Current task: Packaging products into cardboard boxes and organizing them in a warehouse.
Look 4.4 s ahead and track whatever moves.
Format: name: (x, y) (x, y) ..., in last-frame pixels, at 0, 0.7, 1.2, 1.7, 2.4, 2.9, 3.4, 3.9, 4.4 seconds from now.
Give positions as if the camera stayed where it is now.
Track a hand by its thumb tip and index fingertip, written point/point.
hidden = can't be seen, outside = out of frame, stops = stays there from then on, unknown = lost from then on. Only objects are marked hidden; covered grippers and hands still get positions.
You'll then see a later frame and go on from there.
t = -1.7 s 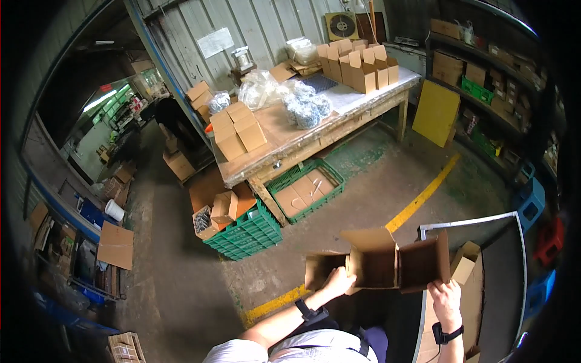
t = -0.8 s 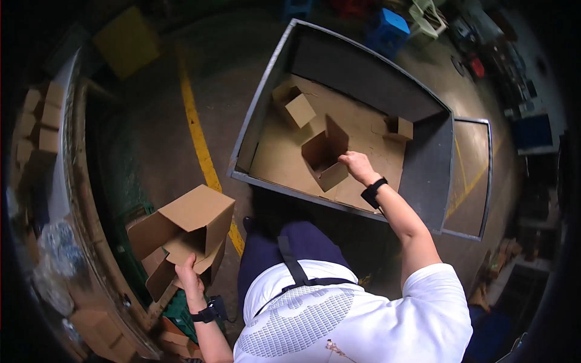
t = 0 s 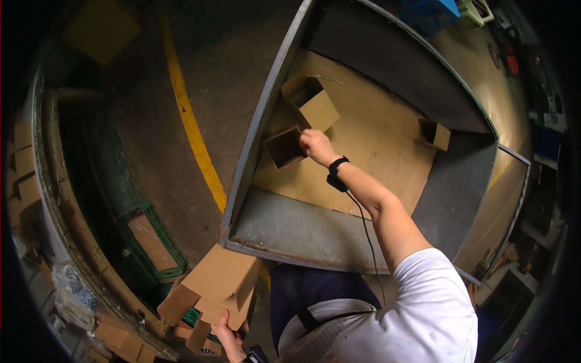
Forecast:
pair of open cardboard boxes: (213, 292) (229, 304) (234, 290) (226, 304) (191, 329) (173, 355) outside (78, 336) (82, 320)
open brown cardboard box: (285, 147) (289, 150) (289, 150) (318, 139) (143, 131) (88, 271) hidden hidden hidden
open brown cardboard box: (311, 102) (317, 100) (327, 145) (364, 128) (212, 47) (43, 239) hidden hidden hidden
left hand: (224, 312)/(215, 306) (242, 327)/(233, 323) (245, 310)/(236, 305) (247, 317)/(244, 311) (209, 329)/(211, 328) (189, 353)/(187, 349) outside (82, 340)/(81, 339) (87, 325)/(89, 324)
right hand: (306, 146)/(303, 144) (314, 124)/(312, 121) (300, 166)/(311, 151) (339, 133)/(341, 130) (232, 115)/(222, 80) (67, 260)/(64, 250) unknown

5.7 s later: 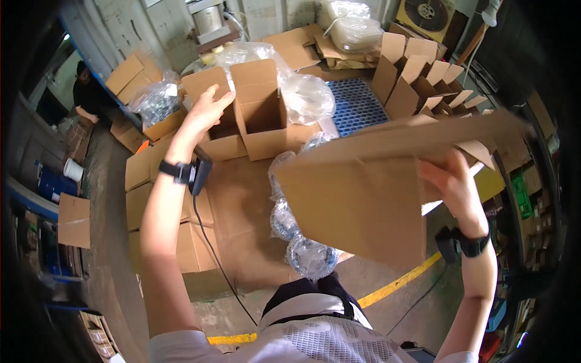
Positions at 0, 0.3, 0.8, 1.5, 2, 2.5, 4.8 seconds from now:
pair of open cardboard boxes: (241, 113) (247, 98) (257, 72) stops
open brown cardboard box: (363, 200) (254, 147) (186, 159) (196, 148) (201, 148) (206, 150) (223, 135)
open brown cardboard box: (458, 150) (355, 117) (265, 139) (250, 117) (253, 129) stops
left hand: (234, 94)/(215, 90) (195, 206)/(171, 173) (194, 193)/(162, 182) (186, 169)/(170, 168) (189, 171)/(179, 169) (201, 169)/(181, 171) (285, 191)/(277, 169)
right hand: (418, 165)/(414, 147) (308, 132)/(313, 125) (227, 144)/(229, 142) (212, 132)/(218, 125) (254, 114)/(252, 117) (304, 165)/(301, 156) (353, 172)/(351, 152)

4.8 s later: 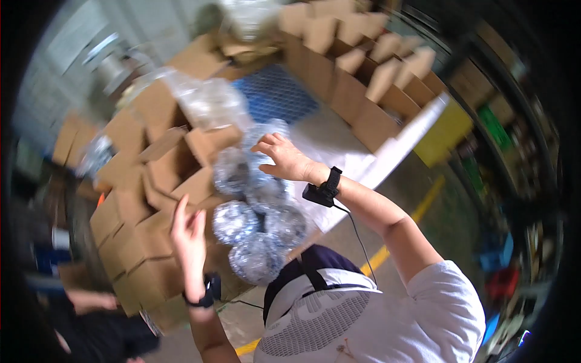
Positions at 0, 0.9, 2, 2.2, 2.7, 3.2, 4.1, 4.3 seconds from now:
left hand: (201, 216)/(188, 199) (375, 354)/(381, 351) outside outside outside outside outside outside
right hand: (264, 170)/(257, 151) outside/(388, 362) outside outside outside outside outside outside

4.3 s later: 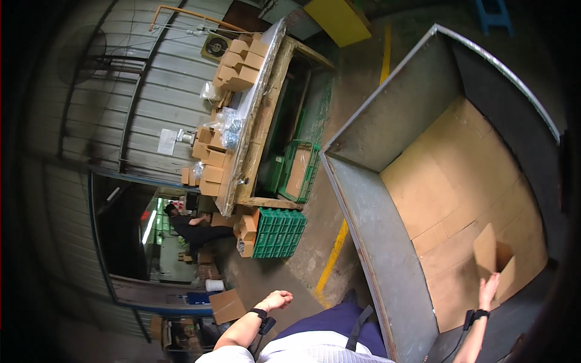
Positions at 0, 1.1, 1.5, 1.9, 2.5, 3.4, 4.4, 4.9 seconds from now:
open brown cardboard box: (494, 259) (241, 268) (231, 268) (228, 233) (226, 196) (213, 159) (208, 156) (208, 156)
left hand: (288, 299)/(290, 299) (251, 284)/(265, 285) (251, 272)/(260, 273) (241, 241)/(242, 235) (223, 203)/(226, 198) (214, 175)/(213, 176) (195, 166)/(192, 167) (206, 163)/(208, 167)
right hand: (482, 281)/(492, 271) (257, 310)/(248, 295) (224, 298)/(218, 292) (224, 219)/(211, 209) (231, 188)/(229, 184) (215, 151)/(218, 148) (225, 151)/(223, 146) (224, 149)/(225, 146)

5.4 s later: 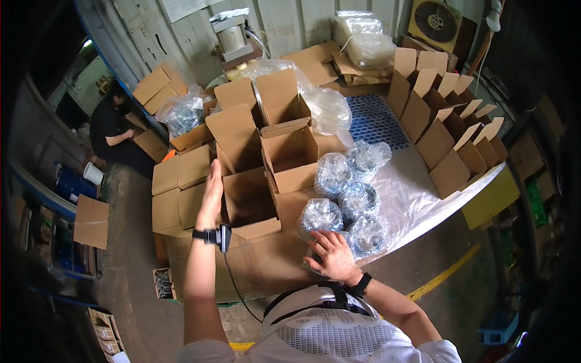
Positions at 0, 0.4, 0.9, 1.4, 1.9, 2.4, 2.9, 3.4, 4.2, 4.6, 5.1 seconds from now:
left hand: (215, 162)/(213, 164) (238, 237)/(215, 230) (251, 213)/(236, 208) (259, 247)/(246, 238) (306, 289)/(302, 278) (308, 297)/(302, 287) (306, 299)/(298, 293) (286, 322)/(279, 316) outside outside outside
right hand: (309, 259)/(314, 244) (308, 260)/(312, 244) (313, 254)/(315, 241) (317, 249)/(318, 237) (315, 252)/(316, 238) (314, 248)/(316, 234) (315, 243)/(318, 230) (318, 227)/(320, 217) (217, 351)/(215, 347) outside outside

